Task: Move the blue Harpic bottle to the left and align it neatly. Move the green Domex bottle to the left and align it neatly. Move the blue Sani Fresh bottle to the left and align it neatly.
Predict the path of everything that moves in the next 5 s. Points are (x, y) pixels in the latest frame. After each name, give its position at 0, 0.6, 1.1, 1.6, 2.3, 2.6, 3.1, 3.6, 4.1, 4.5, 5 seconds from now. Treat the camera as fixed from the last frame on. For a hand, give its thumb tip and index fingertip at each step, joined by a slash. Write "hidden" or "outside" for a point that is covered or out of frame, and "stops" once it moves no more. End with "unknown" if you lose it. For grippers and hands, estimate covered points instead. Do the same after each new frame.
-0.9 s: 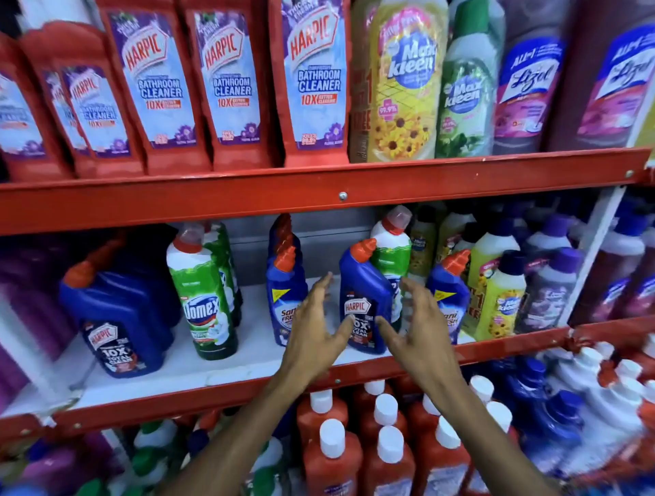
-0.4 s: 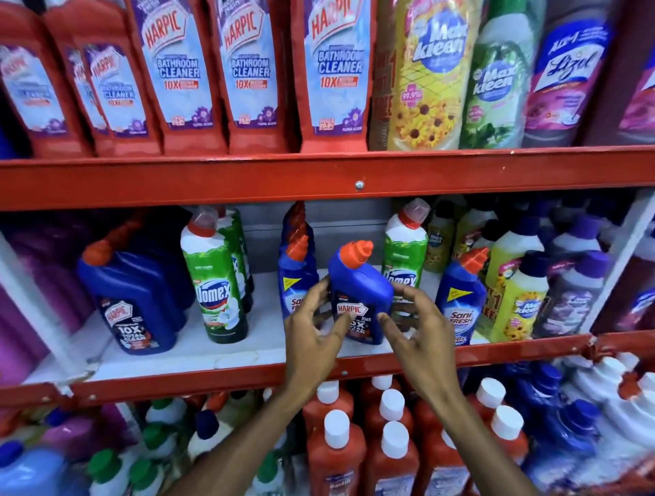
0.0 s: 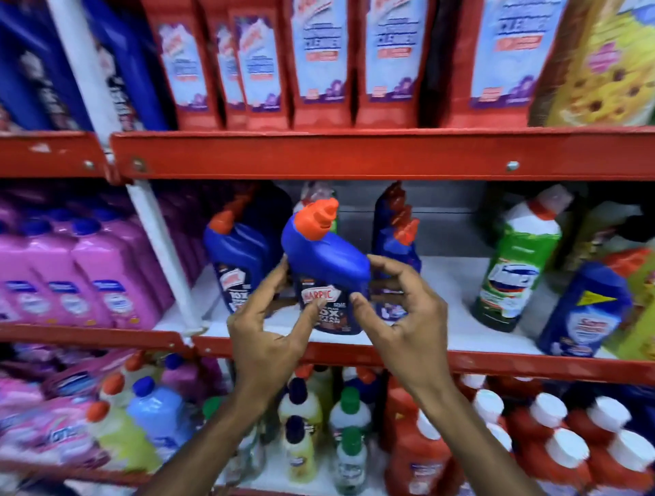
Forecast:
blue Harpic bottle: (325, 271) (228, 287) stops
green Domex bottle: (519, 264) (519, 264) (519, 264) (519, 264) (513, 270) (424, 256) (313, 272) stops
blue Sani Fresh bottle: (592, 309) (592, 309) (592, 309) (592, 309) (592, 309) (592, 309) (592, 309) (592, 309) (592, 309) (584, 305) (441, 287)
left hand: (317, 299)/(283, 254) (215, 304)/(195, 268) (300, 315)/(283, 263) (475, 313)/(479, 265) (487, 292)/(498, 254) (411, 285)/(400, 247) (308, 300)/(300, 260) (357, 311)/(349, 267) (509, 348)/(519, 297) (573, 340)/(565, 308) (439, 316)/(425, 289)
right hand: (358, 295)/(368, 260) (244, 300)/(254, 272) (365, 311)/(379, 258) (515, 313)/(549, 267) (517, 301)/(530, 276) (445, 295)/(458, 265) (329, 298)/(333, 276) (402, 325)/(407, 274) (568, 349)/(591, 295) (601, 344)/(606, 309) (458, 321)/(456, 290)

